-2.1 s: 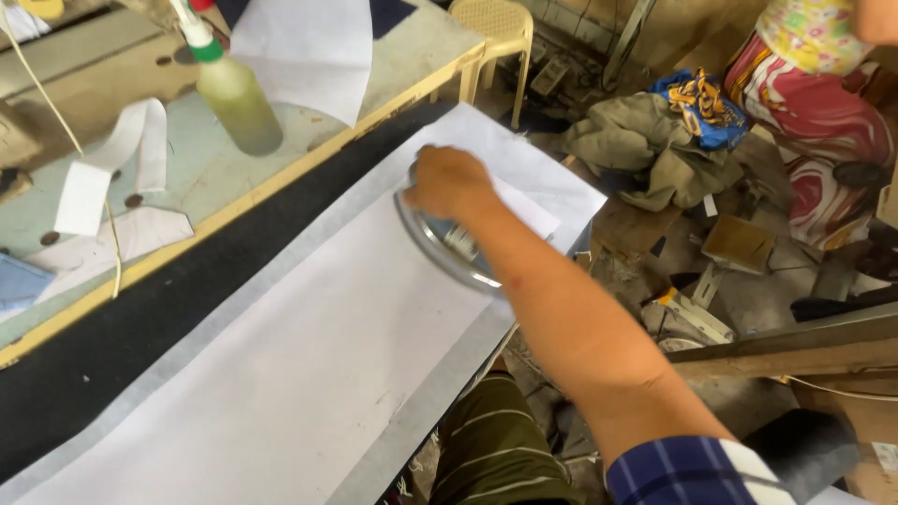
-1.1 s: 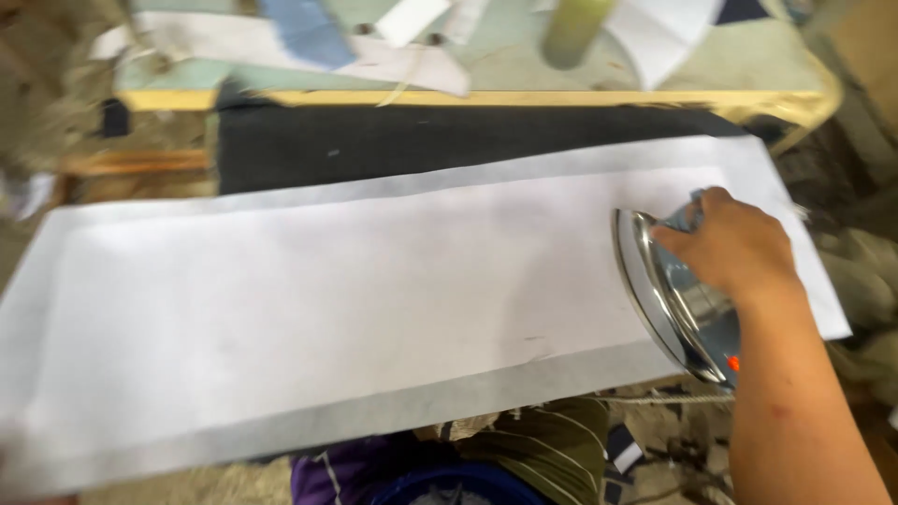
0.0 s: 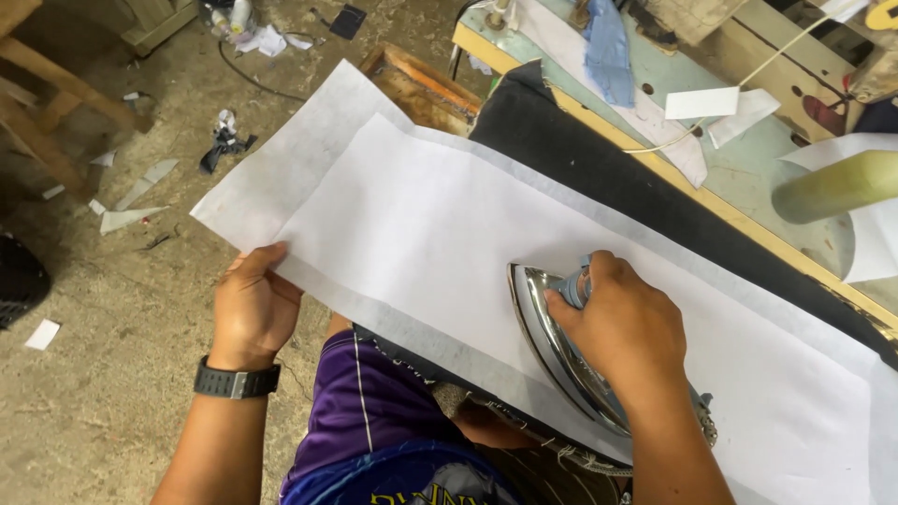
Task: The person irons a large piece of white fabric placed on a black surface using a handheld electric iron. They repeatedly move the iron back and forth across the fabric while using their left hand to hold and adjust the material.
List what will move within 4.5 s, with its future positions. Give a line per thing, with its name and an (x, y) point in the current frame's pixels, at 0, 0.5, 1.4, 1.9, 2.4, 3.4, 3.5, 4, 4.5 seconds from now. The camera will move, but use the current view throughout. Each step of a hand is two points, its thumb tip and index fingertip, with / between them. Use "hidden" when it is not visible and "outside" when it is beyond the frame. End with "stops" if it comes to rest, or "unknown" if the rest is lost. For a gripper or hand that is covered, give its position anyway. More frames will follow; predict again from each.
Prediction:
blue and chrome electric iron: (592, 353) (552, 351) (541, 342) (581, 270) (576, 276) (448, 306) (446, 304) (472, 283) (557, 216)
large white fabric piece: (568, 302) (553, 290) (557, 292) (543, 283) (539, 279) (506, 267) (510, 269) (529, 276) (519, 271)
left hand: (282, 243)/(283, 222) (316, 263)/(320, 249) (331, 265)/(327, 262) (369, 279)/(367, 276) (320, 272)/(331, 295) (260, 223)/(276, 232) (260, 224)/(278, 233) (311, 257)/(314, 253) (337, 252)/(326, 274)
right hand: (552, 295)/(598, 284) (510, 302)/(554, 277) (500, 304)/(530, 257) (539, 202)/(601, 175) (521, 237)/(578, 223) (392, 248)/(435, 251) (389, 247)/(432, 250) (422, 231)/(461, 231) (518, 142)/(553, 155)

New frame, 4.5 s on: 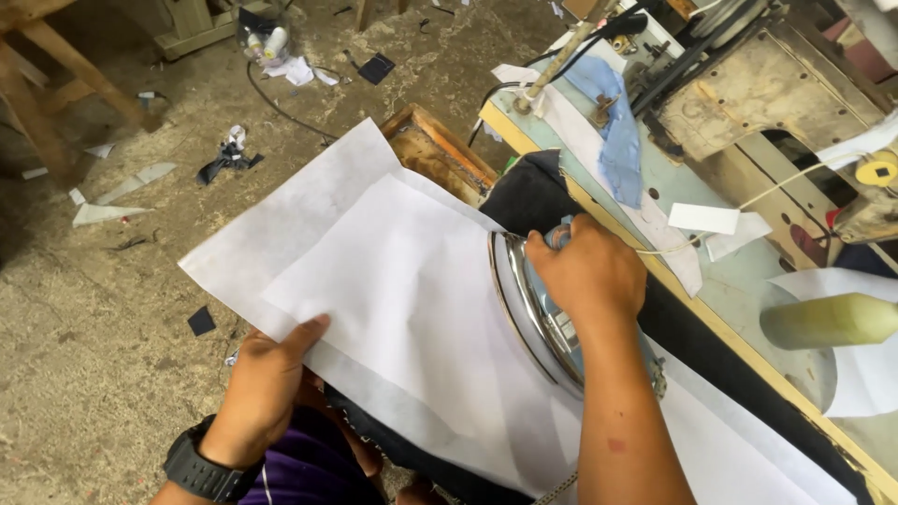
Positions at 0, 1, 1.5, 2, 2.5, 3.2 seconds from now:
blue and chrome electric iron: (561, 314) outside (693, 432) (701, 457) outside outside
large white fabric piece: (519, 372) (549, 404) stops
left hand: (328, 317)/(311, 341) (519, 393)/(517, 341) (571, 502)/(577, 414) outside/(584, 450) outside/(591, 491) outside
right hand: (534, 234)/(565, 252) (602, 444)/(641, 473) (688, 352)/(712, 375) (689, 371)/(712, 397) (669, 476)/outside (730, 489)/outside

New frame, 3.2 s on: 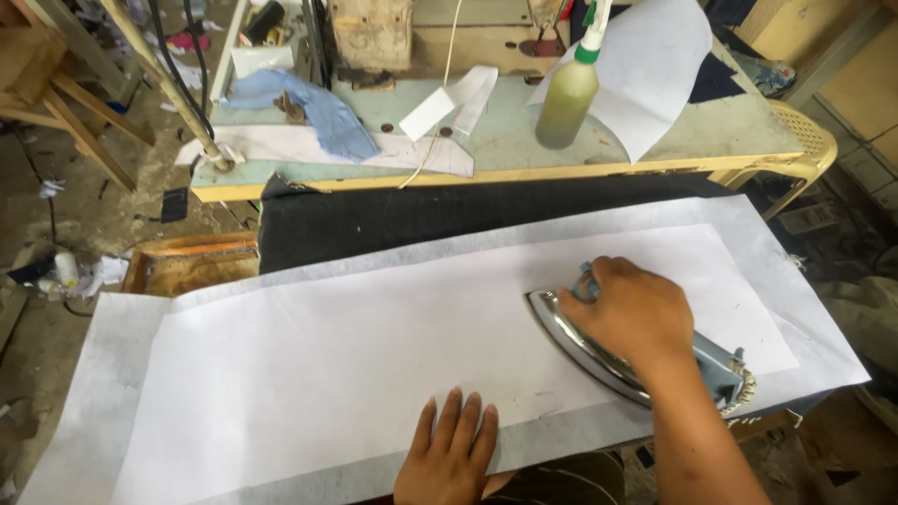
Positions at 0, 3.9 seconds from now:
blue and chrome electric iron: (634, 348) (557, 328)
left hand: (523, 470)/(491, 408) (396, 431)/(384, 415)
right hand: (559, 291)/(599, 300) (524, 272)/(555, 285)

